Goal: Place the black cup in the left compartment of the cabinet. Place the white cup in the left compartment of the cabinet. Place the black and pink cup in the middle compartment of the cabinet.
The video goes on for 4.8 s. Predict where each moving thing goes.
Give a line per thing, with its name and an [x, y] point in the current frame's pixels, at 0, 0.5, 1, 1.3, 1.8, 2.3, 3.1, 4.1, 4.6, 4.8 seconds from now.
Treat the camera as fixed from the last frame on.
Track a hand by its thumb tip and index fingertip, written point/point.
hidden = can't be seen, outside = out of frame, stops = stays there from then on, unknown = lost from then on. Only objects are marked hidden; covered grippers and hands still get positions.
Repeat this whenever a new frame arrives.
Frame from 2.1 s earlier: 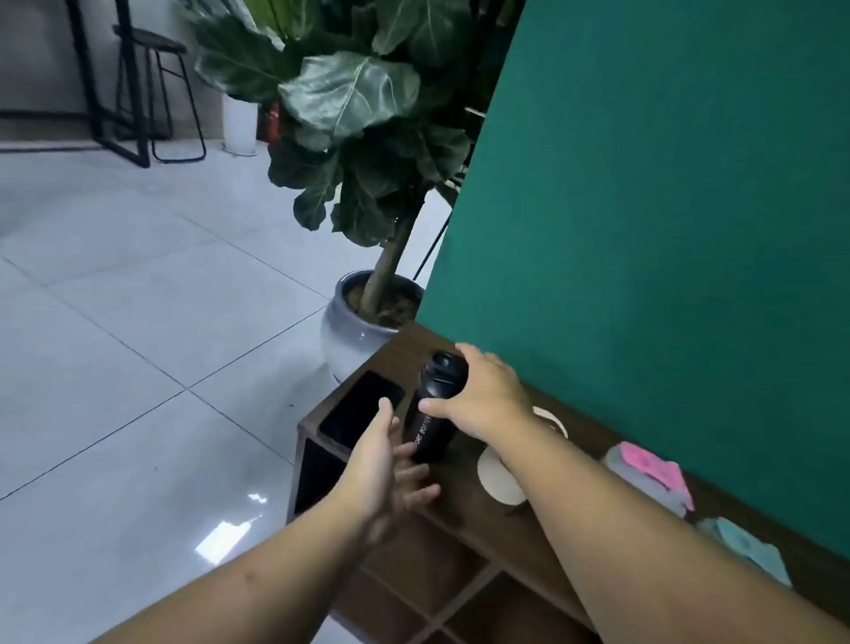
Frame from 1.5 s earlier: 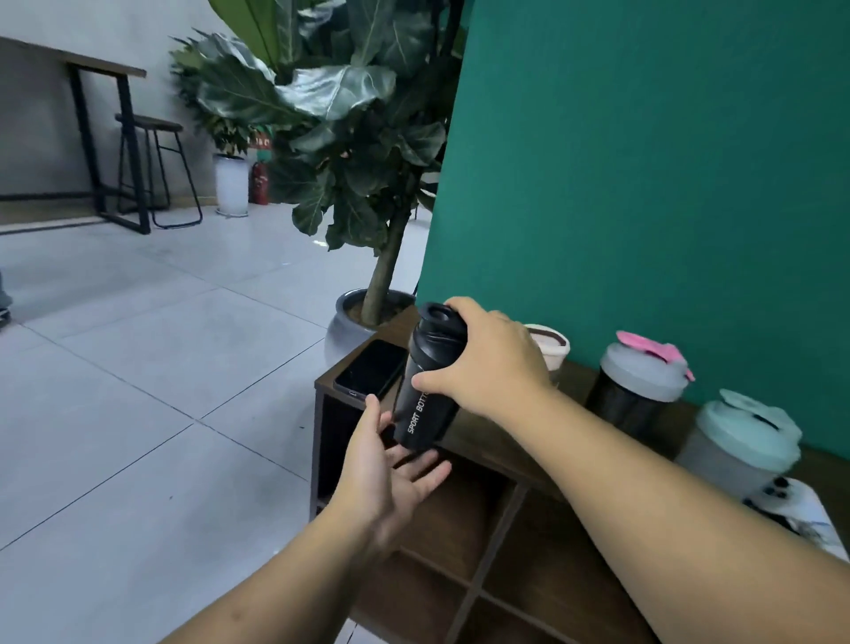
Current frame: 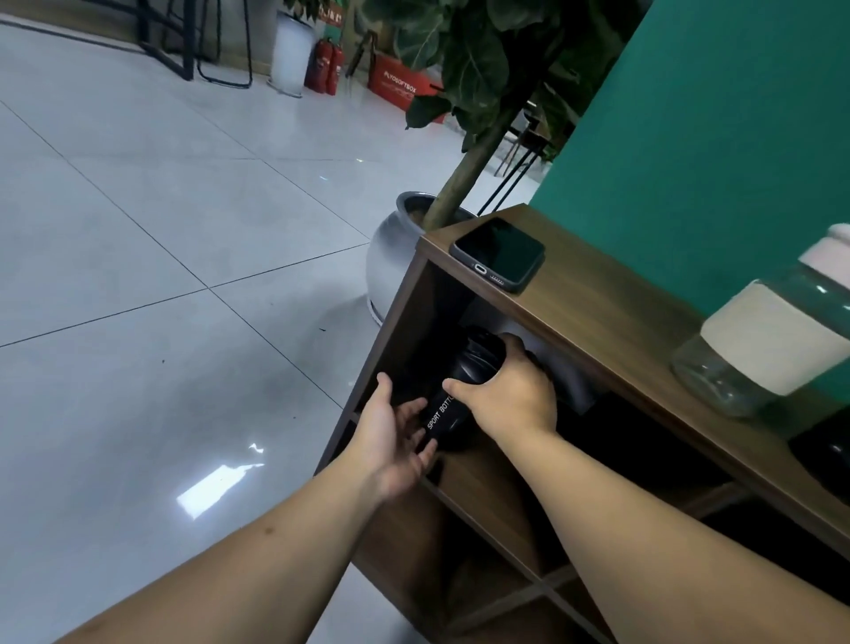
glass bottle with white sleeve and lid: [770, 332] [770, 332] [770, 332] [752, 331] [761, 353] [507, 496] [529, 442] [513, 430] stops
black shaker with gray and pink lid: [826, 451] [826, 451] [826, 451] [826, 451] [826, 451] [826, 451] [826, 451] [826, 451] [806, 388] [829, 396]
left hand: [386, 368]/[431, 399] [395, 376]/[427, 400] [653, 424]/[648, 448] [763, 307]/[748, 341] [731, 337]/[717, 371] [461, 492]/[503, 530] [469, 421]/[506, 462] outside outside outside
right hand: [438, 378]/[486, 346] [435, 389]/[499, 338] outside [804, 271]/outside outside [510, 497]/[605, 462] [521, 426]/[582, 426] outside outside outside

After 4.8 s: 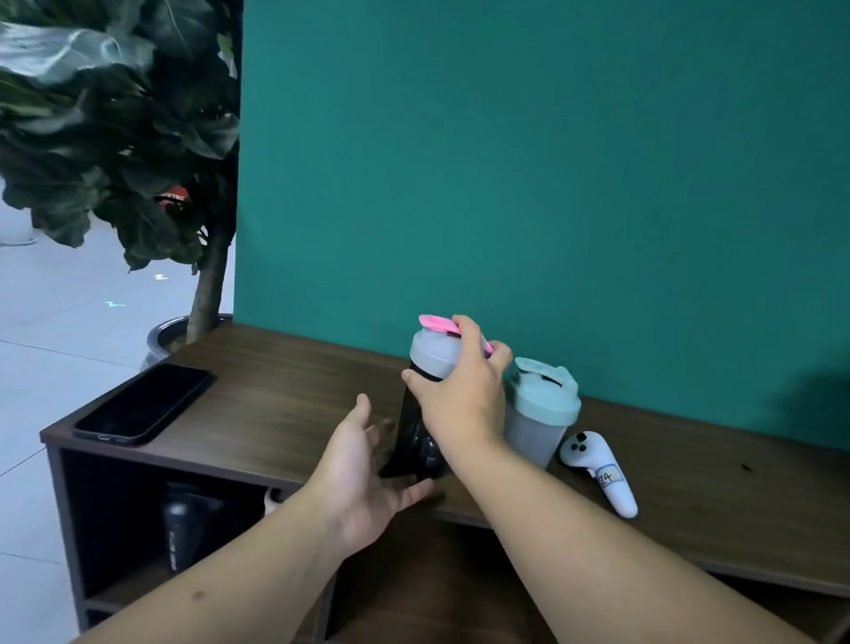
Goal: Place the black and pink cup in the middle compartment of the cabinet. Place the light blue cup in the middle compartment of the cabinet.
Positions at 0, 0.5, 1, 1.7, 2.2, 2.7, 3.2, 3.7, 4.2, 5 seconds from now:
black shaker with gray and pink lid: [428, 396] [444, 541] [431, 611] [411, 533] [412, 536] [406, 540] stops
translucent shaker with light blue lid: [538, 413] [538, 413] [538, 413] [538, 413] [538, 413] [538, 413] [524, 410] [538, 549] [500, 598] [488, 558]
left hand: [369, 396]/[401, 423] [365, 576]/[413, 583] [362, 618]/[413, 640] [355, 568]/[386, 569] [374, 584]/[395, 593] [472, 535]/[504, 530] [457, 495]/[487, 494] [464, 597]/[510, 629] [442, 625]/[464, 643] [440, 562]/[468, 574]
right hand: [407, 372]/[448, 321] [407, 538]/[472, 442] [410, 620]/[455, 541] [384, 546]/[429, 509] [396, 566]/[442, 512] [536, 477]/[579, 417] [497, 411]/[540, 364] [511, 584]/[573, 490] [479, 626]/[522, 552] [473, 570]/[505, 524]

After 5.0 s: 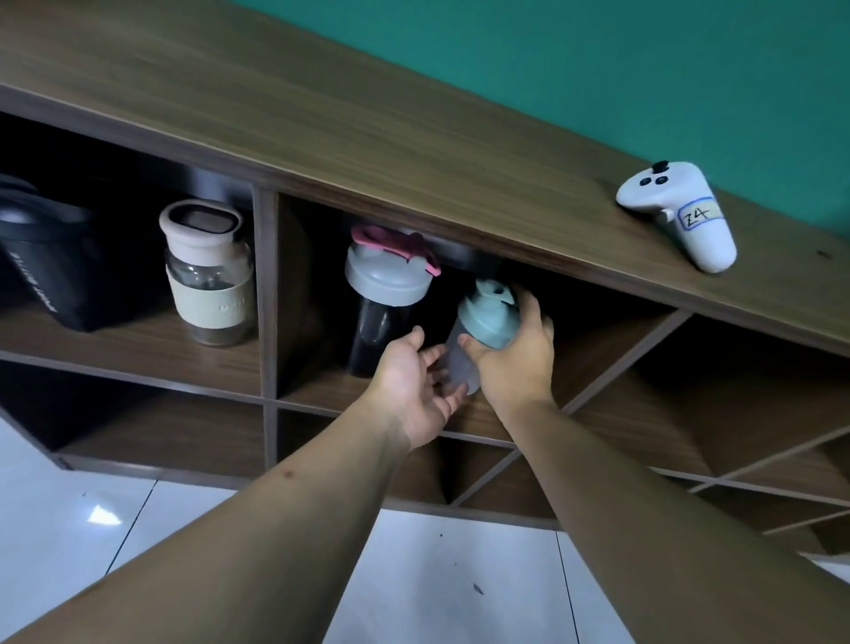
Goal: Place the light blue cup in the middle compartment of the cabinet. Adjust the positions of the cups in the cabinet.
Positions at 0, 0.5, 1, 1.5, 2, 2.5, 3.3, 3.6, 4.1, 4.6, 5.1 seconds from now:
left hand: [423, 327]/[456, 344] [421, 328]/[445, 340] [463, 393]/[446, 338] [474, 398]/[486, 349] [446, 384]/[443, 343] [374, 349]/[346, 300] [364, 343]/[367, 323] [229, 342]/[227, 397] [96, 260]/[167, 279] [96, 251]/[191, 263] outside
right hand: [463, 339]/[511, 292] [469, 346]/[551, 295] [469, 392]/[512, 354] [457, 406]/[488, 345] [476, 398]/[492, 359] [373, 369]/[404, 304] [377, 369]/[386, 344] [260, 391]/[235, 407] [149, 336]/[247, 277] [155, 337]/[228, 263] [76, 341]/[115, 282]

